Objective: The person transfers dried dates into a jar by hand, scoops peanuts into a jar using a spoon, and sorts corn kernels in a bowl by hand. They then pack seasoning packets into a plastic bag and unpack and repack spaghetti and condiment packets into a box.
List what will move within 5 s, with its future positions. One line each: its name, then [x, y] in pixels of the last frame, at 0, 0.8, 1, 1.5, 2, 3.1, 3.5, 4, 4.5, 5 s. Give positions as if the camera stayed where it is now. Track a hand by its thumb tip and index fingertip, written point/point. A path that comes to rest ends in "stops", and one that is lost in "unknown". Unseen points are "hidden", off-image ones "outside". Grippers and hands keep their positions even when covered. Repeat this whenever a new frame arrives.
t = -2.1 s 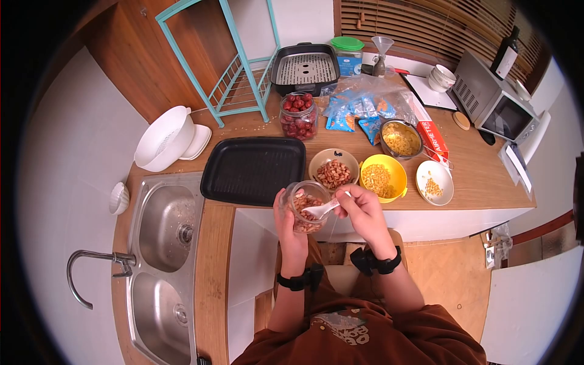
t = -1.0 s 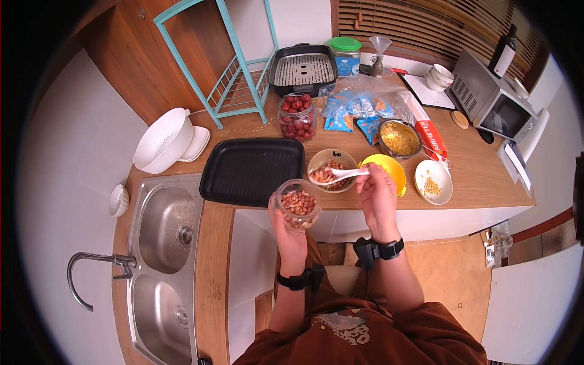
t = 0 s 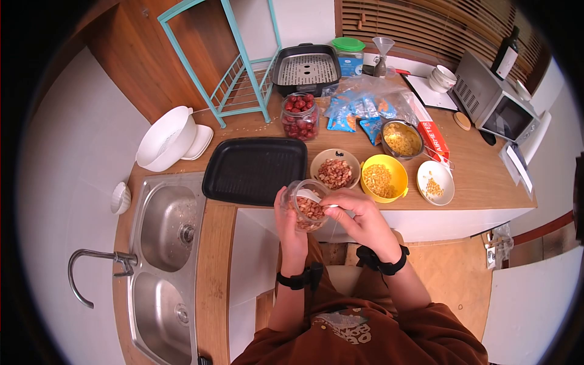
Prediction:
white soup spoon: [318, 201] [319, 198] [320, 196] [350, 172] [338, 183] [322, 200] [327, 190] [355, 163] [336, 179] [327, 199]
left hand: [286, 208]/[284, 187] [280, 208]/[285, 190] [276, 209]/[283, 191] [273, 209]/[278, 190] [282, 208]/[282, 190] [288, 208]/[289, 189] [280, 207]/[287, 189] unknown
right hand: [329, 210]/[325, 204] [341, 185]/[332, 189] [348, 182]/[339, 185] [377, 166]/[368, 167] [365, 182]/[358, 177] [347, 184]/[338, 191] [358, 176]/[349, 180] [370, 165]/[364, 163] [367, 180]/[359, 176] [339, 195]/[337, 196]

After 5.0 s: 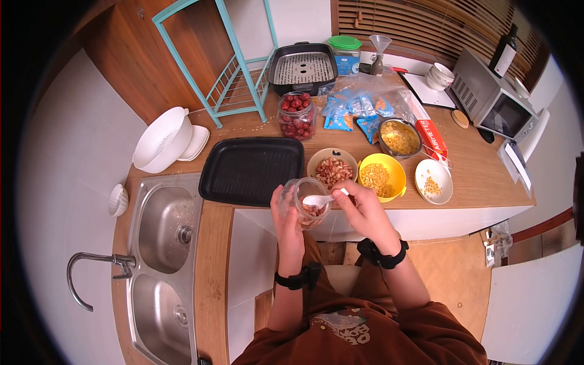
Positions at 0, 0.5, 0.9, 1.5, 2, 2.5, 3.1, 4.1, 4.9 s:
white soup spoon: [324, 199] [316, 197] [322, 189] [351, 158] [318, 196] [322, 204] [321, 190] [338, 172] [318, 205]
left hand: [290, 205]/[281, 185] [290, 206]/[282, 187] [275, 207]/[277, 189] [268, 209]/[271, 191] [287, 209]/[276, 187] [291, 208]/[276, 187] [288, 205]/[281, 185] [275, 206]/[274, 187] [292, 208]/[278, 187]
right hand: [336, 195]/[334, 196] [340, 183]/[331, 188] [354, 174]/[345, 178] [373, 163]/[366, 159] [331, 205]/[327, 201] [339, 188]/[333, 193] [350, 174]/[341, 179] [367, 173]/[358, 169] [339, 186]/[331, 193]

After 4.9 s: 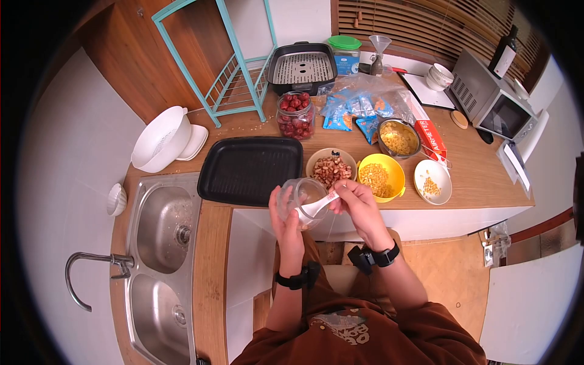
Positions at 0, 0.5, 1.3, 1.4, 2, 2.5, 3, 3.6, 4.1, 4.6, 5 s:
small clear peanut jar: [302, 203] [298, 201] [289, 201] [289, 200] [287, 200] [287, 199] [288, 198] [310, 183] [307, 186] [302, 196] [306, 195]
white soup spoon: [318, 205] [320, 186] [357, 156] [357, 160] [361, 167] [348, 171] [350, 170] [348, 157] [339, 168] [355, 168] [345, 172]
left hand: [291, 208]/[277, 187] [279, 206]/[278, 189] [267, 207]/[270, 189] [266, 207]/[270, 189] [263, 206]/[271, 188] unknown
right hand: [338, 186]/[331, 193] [355, 169]/[344, 175] [371, 159]/[367, 156] [370, 163]/[367, 161] [375, 167]/[370, 165] [358, 166]/[353, 168] [371, 167]/[363, 168] [384, 152]/[373, 153] [368, 164]/[358, 163] [365, 161]/[363, 164] [359, 162]/[353, 166]

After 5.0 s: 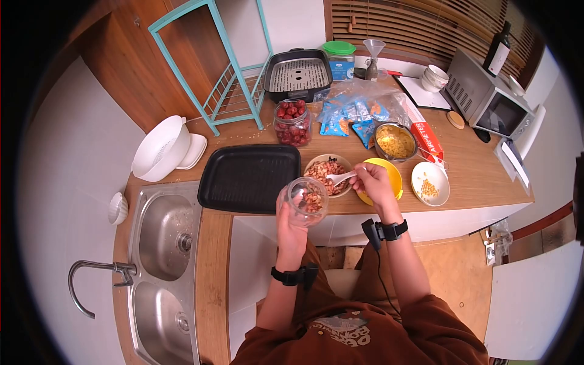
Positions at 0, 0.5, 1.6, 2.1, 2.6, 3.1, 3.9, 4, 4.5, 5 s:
small clear peanut jar: [305, 201] [303, 201] [278, 204] [291, 206] [308, 217] [306, 207] [303, 201] stops
white soup spoon: [342, 177] [350, 167] [323, 165] [333, 168] [340, 173] [349, 164] [344, 160] [344, 160] stops
left hand: [283, 203]/[290, 187] [278, 202]/[287, 186] [259, 202]/[263, 189] [270, 205]/[275, 190] [290, 213]/[292, 197] [282, 206]/[289, 190] [277, 201]/[289, 187] [278, 202]/[289, 188] unknown
right hand: [356, 167]/[350, 171] [377, 159]/[369, 163] [329, 169]/[326, 167] [340, 171]/[339, 167] [351, 158]/[349, 164] [371, 149]/[367, 157] [363, 155]/[358, 154] [357, 156]/[354, 156] [354, 163]/[352, 163] [367, 151]/[361, 157]

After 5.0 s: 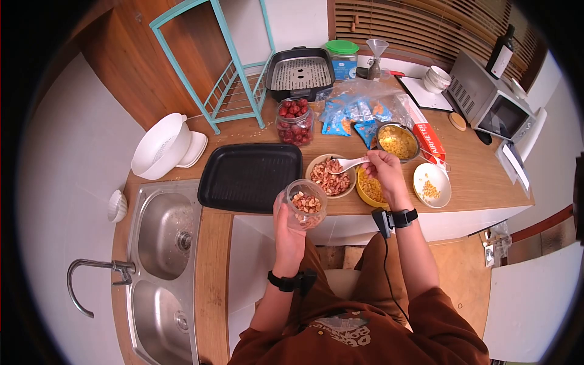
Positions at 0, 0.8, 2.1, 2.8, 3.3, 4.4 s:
white soup spoon: [349, 163] [335, 174] [353, 166] [329, 186] [343, 160] [346, 169]
right hand: [369, 152]/[364, 157] [363, 169]/[354, 168] [377, 155]/[370, 159] [356, 184]/[348, 183] [359, 158]/[355, 158] [367, 155]/[360, 164]

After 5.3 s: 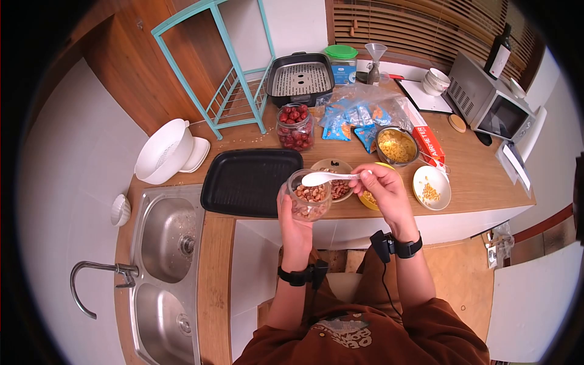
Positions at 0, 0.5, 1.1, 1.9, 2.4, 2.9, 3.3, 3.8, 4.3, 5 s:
small clear peanut jar: [308, 195] [286, 201] [290, 204] [309, 197] [295, 200] [290, 202] [292, 202] [307, 200] [303, 200] [293, 201]
white soup spoon: [331, 177] [351, 170] [345, 177] [335, 180] [355, 169] [347, 180] [347, 175] [348, 165] [332, 174] [344, 172]
left hand: [281, 197]/[290, 182] [261, 207]/[268, 191] [266, 209]/[274, 194] [285, 199]/[291, 184] [271, 204]/[278, 189] [266, 207]/[273, 193] [267, 207]/[274, 192] [284, 202]/[290, 187] [281, 203]/[286, 188] [267, 205]/[276, 190]
right hand: [361, 172]/[350, 174] [360, 171]/[360, 172] [359, 169]/[354, 175] [371, 170]/[360, 172] [373, 160]/[366, 161] [354, 169]/[353, 172] [365, 165]/[360, 169] [381, 155]/[373, 158] [361, 172]/[351, 170] [358, 166]/[354, 169]

